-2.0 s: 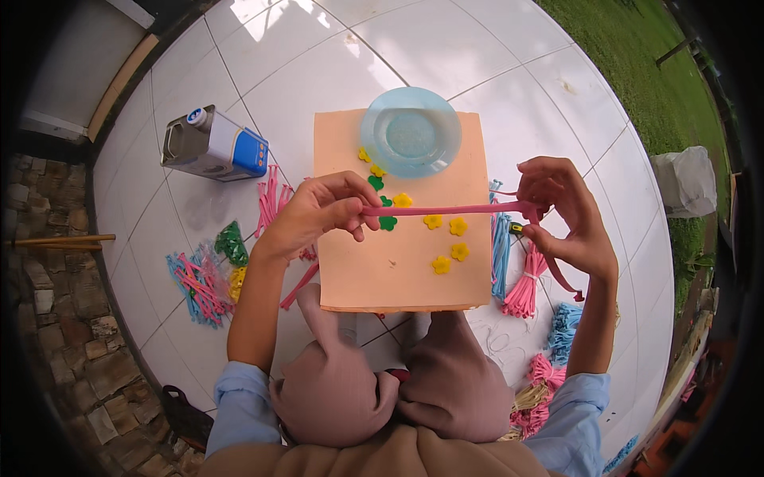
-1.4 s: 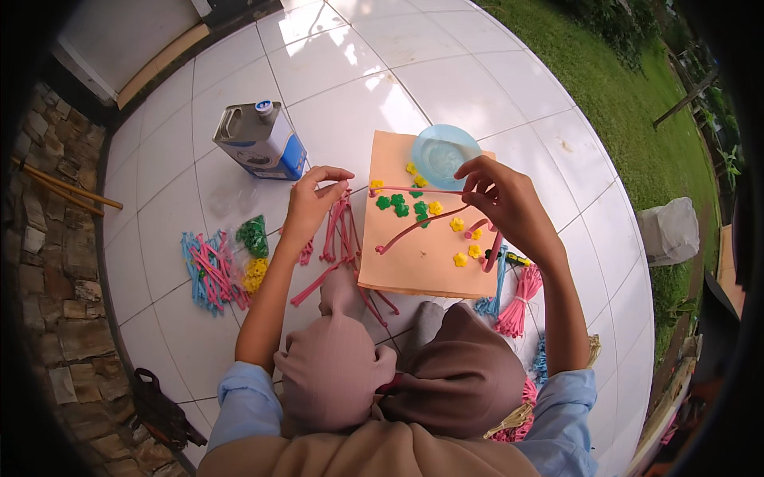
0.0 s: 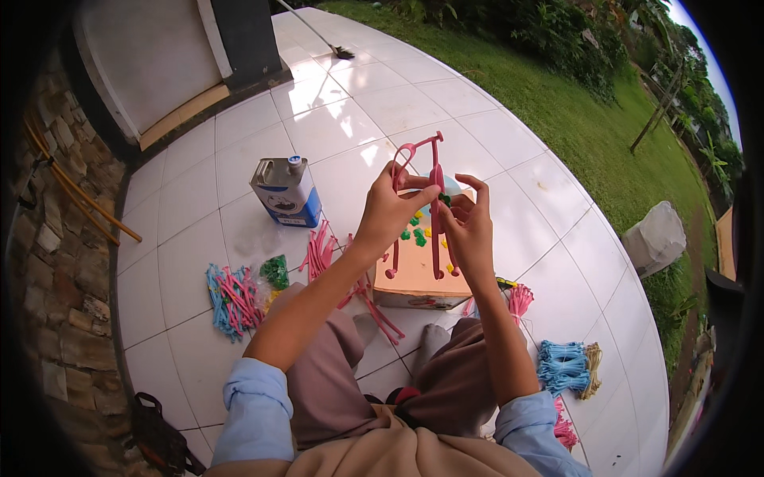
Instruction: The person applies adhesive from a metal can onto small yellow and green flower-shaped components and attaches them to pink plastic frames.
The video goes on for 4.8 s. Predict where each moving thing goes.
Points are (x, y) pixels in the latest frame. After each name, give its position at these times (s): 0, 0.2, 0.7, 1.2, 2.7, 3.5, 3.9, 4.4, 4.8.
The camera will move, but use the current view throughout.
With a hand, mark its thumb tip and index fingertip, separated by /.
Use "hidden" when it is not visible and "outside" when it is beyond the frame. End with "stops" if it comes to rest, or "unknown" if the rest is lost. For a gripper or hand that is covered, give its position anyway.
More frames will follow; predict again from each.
blue and silver metal adhesive can: (286, 192) (286, 192) (286, 192) (286, 192) (286, 192) (286, 192) (286, 192) (287, 188) (302, 207)
small blue and white can cap: (295, 160) (295, 160) (295, 160) (295, 160) (295, 160) (295, 160) (295, 160) (309, 172) (321, 181)
pair of pink plastic strap frames: (420, 167) (427, 176) (421, 229) (406, 191) (453, 230) (402, 332) stops
small green plastic flower: (444, 198) (452, 199) (427, 210) (401, 170) hidden hidden hidden hidden hidden
left hand: (437, 190)/(411, 182) (436, 195)/(410, 181) (415, 211)/(409, 206) (392, 174)/(386, 176) (476, 216)/(478, 210) (399, 227)/(399, 220) (292, 182)/(290, 177) (275, 171)/(269, 163) (290, 194)/(283, 186)
right hand: (440, 201)/(450, 185) (446, 202)/(469, 178) (434, 218)/(449, 183) (518, 179)/(495, 161) (467, 258)/(477, 189) (422, 244)/(415, 232) (322, 196)/(313, 179) (299, 198)/(290, 154) (318, 218)/(303, 176)

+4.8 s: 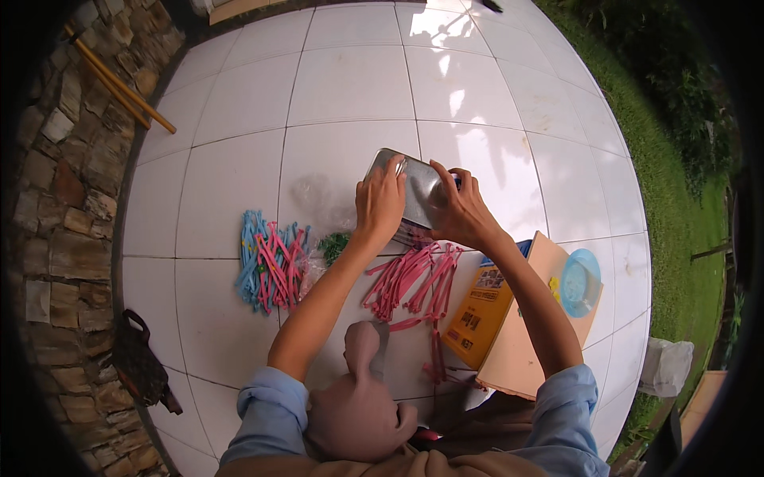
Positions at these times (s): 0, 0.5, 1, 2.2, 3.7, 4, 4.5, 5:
blue and silver metal adhesive can: (413, 197) (417, 203) (414, 202) (410, 204) (589, 293) (605, 228) (615, 229) (623, 223)
small blue and white can cap: (458, 181) (451, 189) (448, 189) (517, 320) (524, 335) stops
left hand: (405, 175)/(397, 156) (432, 205)/(414, 172) (429, 198)/(409, 167) (427, 195)/(411, 164) (567, 139)/(480, 96) (447, 168)/(478, 193) (523, 204)/(547, 199) (550, 193)/(519, 173)
right hand: (431, 227)/(437, 160) (448, 200)/(453, 189) (509, 222)/(508, 203) (507, 332)/(522, 296) (603, 286)/(677, 251) (674, 275)/(706, 283) (668, 287)/(696, 278) (652, 299)/(657, 288)

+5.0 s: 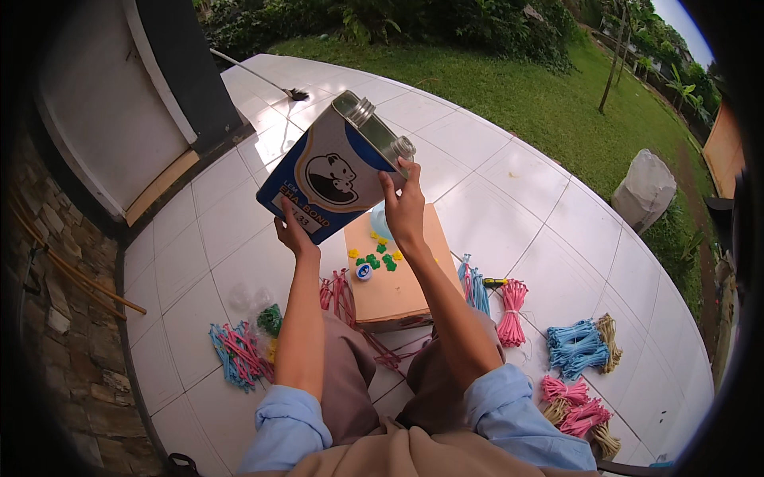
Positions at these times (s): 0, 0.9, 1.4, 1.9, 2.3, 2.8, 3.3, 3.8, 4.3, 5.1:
blue and silver metal adhesive can: (335, 168) (333, 189) (321, 178) (321, 187) (319, 191) (298, 177) (262, 189) (273, 249) (271, 243) (277, 248)
left hand: (285, 197)/(286, 201) (280, 186)/(275, 190) (264, 185)/(256, 188) (263, 193)/(258, 199) (258, 206)/(261, 213) (267, 223)/(284, 206) (264, 230)/(281, 209) (252, 249)/(274, 251) (271, 246)/(264, 252) (372, 351)/(367, 349)
right hand: (382, 174)/(400, 165) (356, 217)/(389, 216) (347, 205)/(378, 201) (342, 206)/(379, 201) (337, 206)/(375, 192) (309, 200)/(328, 162) (264, 212)/(295, 132) (276, 255)/(270, 204) (286, 260)/(292, 211) (391, 340)/(386, 337)

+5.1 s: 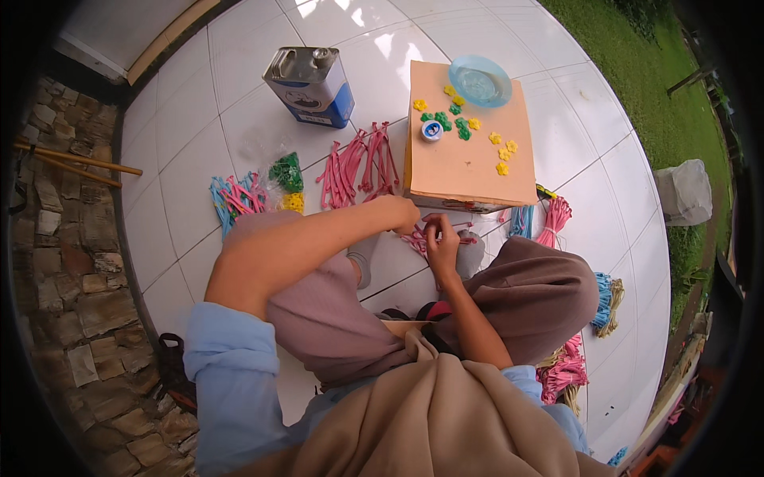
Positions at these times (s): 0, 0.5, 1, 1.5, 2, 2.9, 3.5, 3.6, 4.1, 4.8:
small blue and white can cap: (432, 130) (432, 130) (432, 130) (432, 130) (427, 125) (322, 52) stops
pair of pink plastic strap frames: (420, 240) (430, 241) (416, 226) (448, 156) (454, 168) (454, 168) (454, 168) (454, 168) (470, 143) (430, 88)
small yellow plastic flower: (503, 168) (503, 168) (503, 168) (503, 168) (503, 168) (503, 168) (503, 168) (503, 168) (501, 122) (488, 33)
left hand: (405, 229)/(398, 225) (411, 246)/(412, 235) (409, 230)/(403, 222) (437, 161)/(439, 142) (416, 126)/(408, 107) (323, 59)/(319, 60) (390, 80)/(377, 77) (436, 127)/(423, 117) (444, 122)/(446, 114) (409, 71)/(410, 67)
right hand: (433, 222)/(428, 217) (418, 240)/(424, 230) (418, 235)/(421, 221) (462, 165)/(457, 144) (425, 132)/(417, 104) (326, 63)/(323, 55) (425, 92)/(421, 78) (466, 126)/(461, 109) (518, 148)/(519, 142) (517, 71)/(529, 51)

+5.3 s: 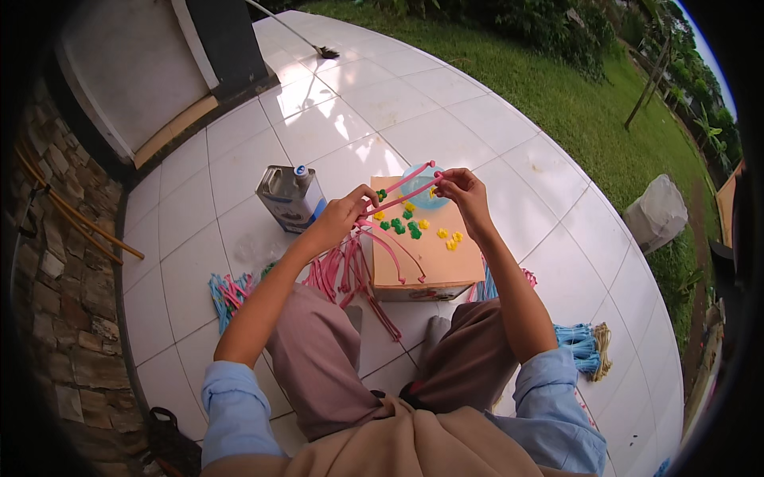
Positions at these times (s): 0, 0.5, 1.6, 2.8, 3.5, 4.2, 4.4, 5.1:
pair of pink plastic strap frames: (382, 211) (353, 170) (455, 103) (535, 223) (502, 208) (520, 205) (498, 205) (463, 219)
small green plastic flower: (381, 194) (349, 154) hidden hidden hidden hidden hidden hidden
left hand: (365, 202)/(371, 202) (353, 171)/(357, 168) (403, 146)/(404, 132) (436, 210)/(442, 162) (454, 205)/(452, 202) (475, 201)/(473, 196) (456, 207)/(456, 208) (427, 232)/(446, 222)
right hand: (442, 182)/(440, 176) (438, 228)/(435, 228) (447, 137)/(447, 110) (539, 187)/(526, 197) (522, 210)/(513, 208) (518, 230)/(514, 200) (503, 221)/(498, 198) (476, 228)/(480, 213)

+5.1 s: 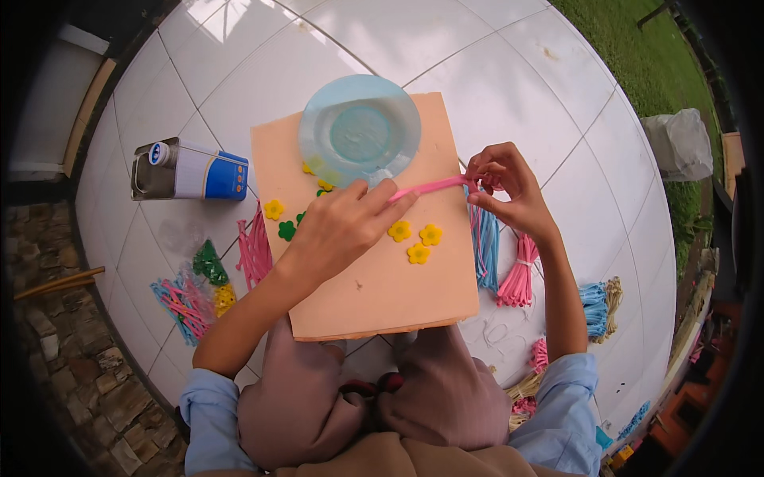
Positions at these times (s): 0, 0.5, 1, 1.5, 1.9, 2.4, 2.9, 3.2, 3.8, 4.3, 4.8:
pair of pink plastic strap frames: (444, 182) (443, 186) (442, 188) (441, 187) (433, 189) (425, 192) (438, 190) stops
right hand: (469, 196)/(478, 165) (462, 209)/(480, 177) (463, 209)/(473, 187) (472, 197)/(463, 179) (454, 179)/(408, 139) (424, 182)/(374, 131) (453, 163)/(411, 123) (465, 168)/(423, 145) (474, 203)/(446, 188) (472, 205)/(439, 185) (476, 202)/(437, 185)

